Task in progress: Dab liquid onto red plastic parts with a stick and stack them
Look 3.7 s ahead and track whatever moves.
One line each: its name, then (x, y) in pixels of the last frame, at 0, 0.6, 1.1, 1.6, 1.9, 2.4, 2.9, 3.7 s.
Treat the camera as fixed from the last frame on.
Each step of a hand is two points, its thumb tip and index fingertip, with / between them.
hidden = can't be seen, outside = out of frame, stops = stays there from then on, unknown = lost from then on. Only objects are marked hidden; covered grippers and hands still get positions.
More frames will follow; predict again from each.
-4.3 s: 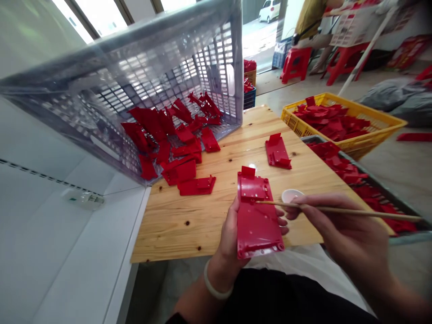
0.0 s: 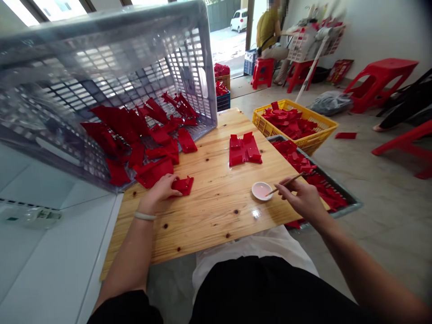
thin wooden stick: (285, 184) (290, 183) (296, 183) (291, 186) (274, 192) (275, 198) (281, 205) (274, 209)
red plastic part: (179, 186) (184, 196) (200, 194) (216, 204) (223, 210) (224, 210) (226, 209) (226, 207)
left hand: (182, 194)/(181, 181) (187, 182)/(193, 184) (189, 181)/(210, 179) (203, 186)/(229, 188) (207, 189)/(231, 193) (209, 186)/(235, 190) (205, 187)/(232, 194) (208, 184)/(232, 192)
right hand: (275, 185)/(278, 189) (274, 186)/(278, 187) (282, 184)/(282, 185) (271, 185)/(269, 182) (255, 193)/(250, 188) (253, 199)/(247, 194) (253, 204)/(246, 198) (250, 204)/(241, 200)

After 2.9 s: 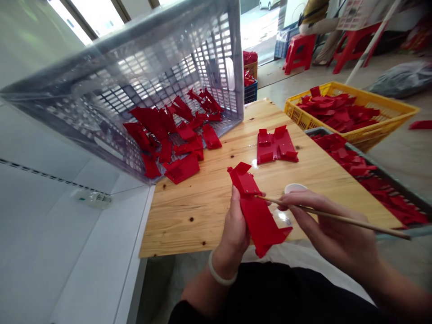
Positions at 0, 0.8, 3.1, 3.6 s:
thin wooden stick: (334, 217) (322, 221) (373, 190) (340, 186)
red plastic part: (257, 212) (257, 210) (283, 143) (283, 143)
red plastic part: (182, 168) (182, 168) (190, 183) (216, 182)
left hand: (232, 185)/(261, 194) (235, 182)/(262, 193) (193, 183)/(195, 178) (201, 178)/(222, 176)
right hand: (291, 210)/(283, 203) (287, 210)/(277, 205) (341, 190)/(337, 190) (320, 187)/(319, 191)

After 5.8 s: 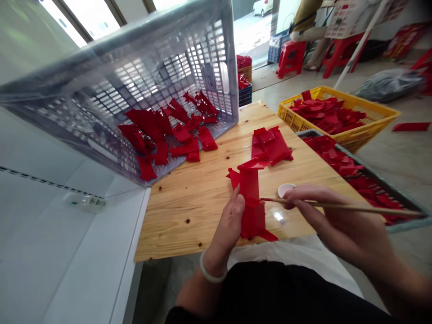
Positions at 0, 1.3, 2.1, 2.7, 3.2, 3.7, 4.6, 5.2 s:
thin wooden stick: (341, 207) (309, 185) (373, 178) (326, 183) (322, 184) (326, 188) hidden (318, 200)
red plastic part: (251, 202) (249, 203) (268, 138) (265, 149) stops
red plastic part: (241, 197) (241, 197) (241, 197) (241, 197) (233, 204) (218, 200) (238, 200) (253, 208)
left hand: (240, 194)/(252, 188) (228, 188)/(264, 202) (271, 123)/(269, 124) (217, 186)/(208, 176) (221, 196)/(216, 194) (222, 199)/(219, 194) (224, 187)/(249, 191) (236, 193)/(256, 190)
right hand: (296, 204)/(287, 199) (293, 185)/(287, 187) (356, 176)/(340, 175) (311, 184)/(311, 186) (308, 187)/(307, 187) (311, 190)/(311, 190) unknown

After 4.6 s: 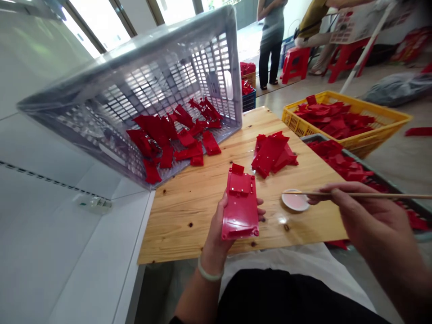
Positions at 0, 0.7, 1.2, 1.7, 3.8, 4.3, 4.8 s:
thin wooden stick: hidden (321, 207) (318, 209) (322, 222) hidden hidden (351, 194)
red plastic part: (240, 204) (254, 212) (255, 211) (254, 211) hidden hidden hidden
red plastic part: hidden hidden hidden hidden (188, 145) (188, 145) (193, 168)
red plastic part: hidden hidden hidden hidden (191, 160) (188, 194) (195, 194)
red plastic part: hidden hidden hidden hidden (204, 155) (203, 199) (207, 206)
left hand: (227, 192)/(252, 196) (239, 197)/(259, 195) (240, 197)/(256, 193) (242, 197)/(238, 185) (212, 172)/(209, 163) (206, 209)/(207, 204) (202, 172)/(193, 165)

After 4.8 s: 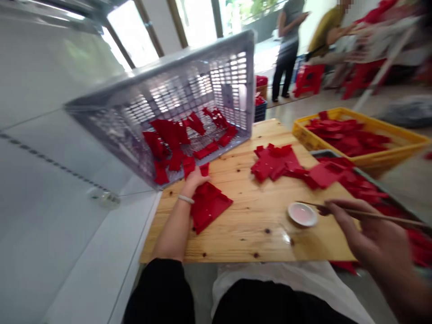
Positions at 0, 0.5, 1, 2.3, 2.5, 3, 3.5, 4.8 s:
thin wooden stick: (363, 214) (334, 210) (336, 208) (329, 218) (328, 216) (326, 209) (327, 225) hidden
red plastic part: (202, 173) (221, 201) (240, 212) (264, 230) (264, 230) (265, 230) (264, 230) hidden
left hand: (211, 177)/(202, 169) (214, 189)/(225, 184) (229, 196)/(250, 196) (244, 207)/(282, 217) (243, 207)/(282, 218) (244, 206)/(279, 218) (243, 205)/(276, 221) (212, 193)/(211, 185)
right hand: (333, 209)/(331, 204) (324, 210)/(322, 212) (324, 205)/(330, 212) (299, 214)/(294, 211) (298, 213)/(294, 210) (297, 207)/(294, 205) (293, 222)/(285, 215) unknown

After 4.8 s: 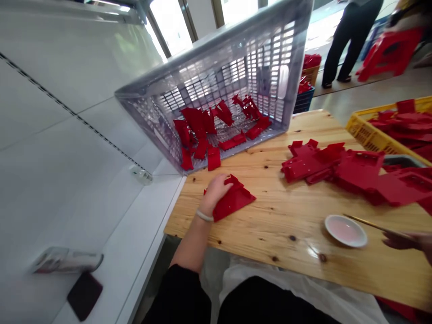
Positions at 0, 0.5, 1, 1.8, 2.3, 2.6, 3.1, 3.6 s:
thin wooden stick: hidden (428, 239) (421, 237) outside (419, 261) (405, 268) (398, 232) (374, 222)
red plastic part: (221, 187) (213, 175) (245, 189) (283, 218) stops
left hand: (235, 185)/(234, 177) (219, 180)/(217, 172) (240, 186)/(248, 179) (263, 196)/(303, 217) (271, 204)/(293, 213) (274, 204)/(291, 202) (266, 198)/(300, 221) (266, 196)/(302, 220)

